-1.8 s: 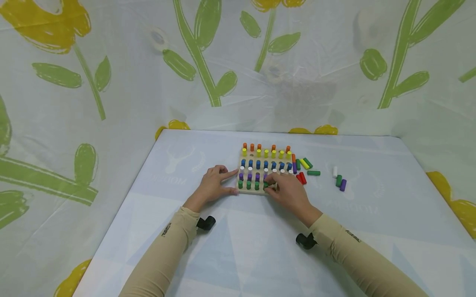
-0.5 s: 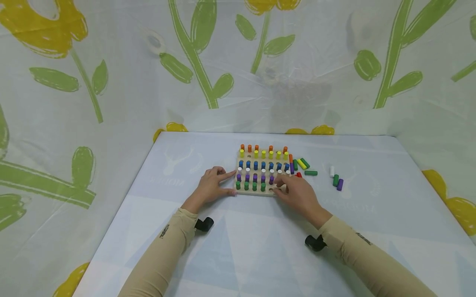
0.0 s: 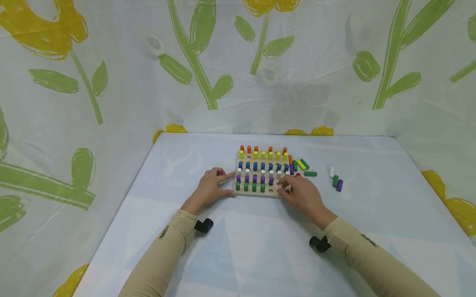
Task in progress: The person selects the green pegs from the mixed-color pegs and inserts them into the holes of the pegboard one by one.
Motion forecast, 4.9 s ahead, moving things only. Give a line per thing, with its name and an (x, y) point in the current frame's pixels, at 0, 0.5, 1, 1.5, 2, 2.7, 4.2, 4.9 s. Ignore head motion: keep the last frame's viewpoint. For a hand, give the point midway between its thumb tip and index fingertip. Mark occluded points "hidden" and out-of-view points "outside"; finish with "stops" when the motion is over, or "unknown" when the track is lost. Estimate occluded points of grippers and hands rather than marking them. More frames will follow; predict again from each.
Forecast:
right hand: (278, 190) (283, 186) (285, 185) (288, 186) (290, 185) (295, 185) (304, 178) (306, 177)

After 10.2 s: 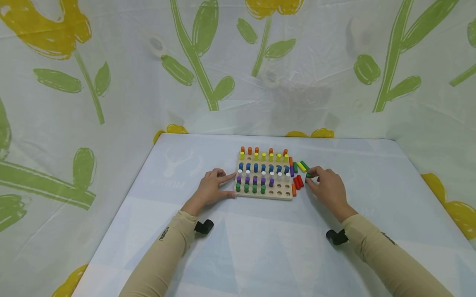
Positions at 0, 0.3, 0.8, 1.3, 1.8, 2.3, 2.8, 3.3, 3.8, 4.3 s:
green wooden peg: (311, 176) (310, 176) (308, 176) (308, 176) (307, 177) (305, 177) (300, 179) (297, 180) (293, 181) (289, 182)
right hand: (308, 178) (307, 178) (305, 178) (305, 179) (304, 179) (301, 180) (296, 182) (294, 183) (290, 184) (285, 185)

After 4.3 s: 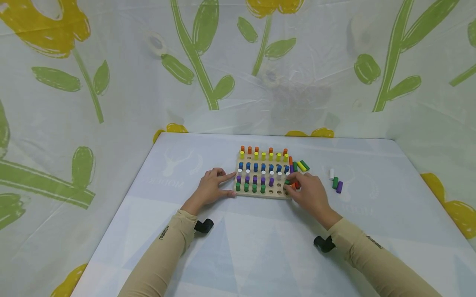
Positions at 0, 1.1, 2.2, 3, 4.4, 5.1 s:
green wooden peg: (289, 181) (278, 184) (272, 188) stops
right hand: (285, 184) (274, 188) (271, 191) (282, 190) (299, 186) (308, 186)

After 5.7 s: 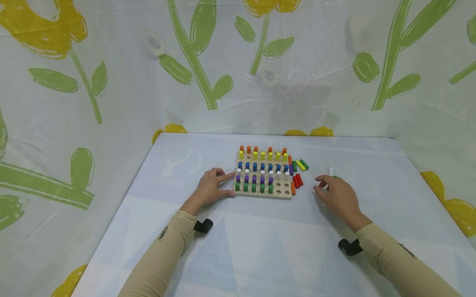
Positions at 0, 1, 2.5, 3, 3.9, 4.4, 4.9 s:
green wooden peg: (334, 182) (334, 182) (334, 181) (329, 185) stops
right hand: (316, 186) (326, 187) (333, 182) (327, 186) (325, 182) (324, 185) (325, 187)

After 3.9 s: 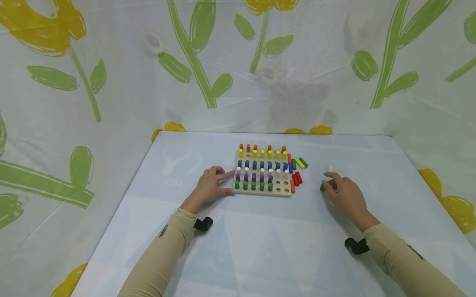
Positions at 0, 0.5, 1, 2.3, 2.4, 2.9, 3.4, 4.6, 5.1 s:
green wooden peg: (324, 186) (327, 183) (326, 183) (322, 182) (322, 182) (317, 182) (314, 182) (305, 181) (301, 181)
right hand: (324, 180) (323, 183) (324, 185) (319, 183) (318, 183) (313, 184) (309, 184) (299, 184) (297, 183)

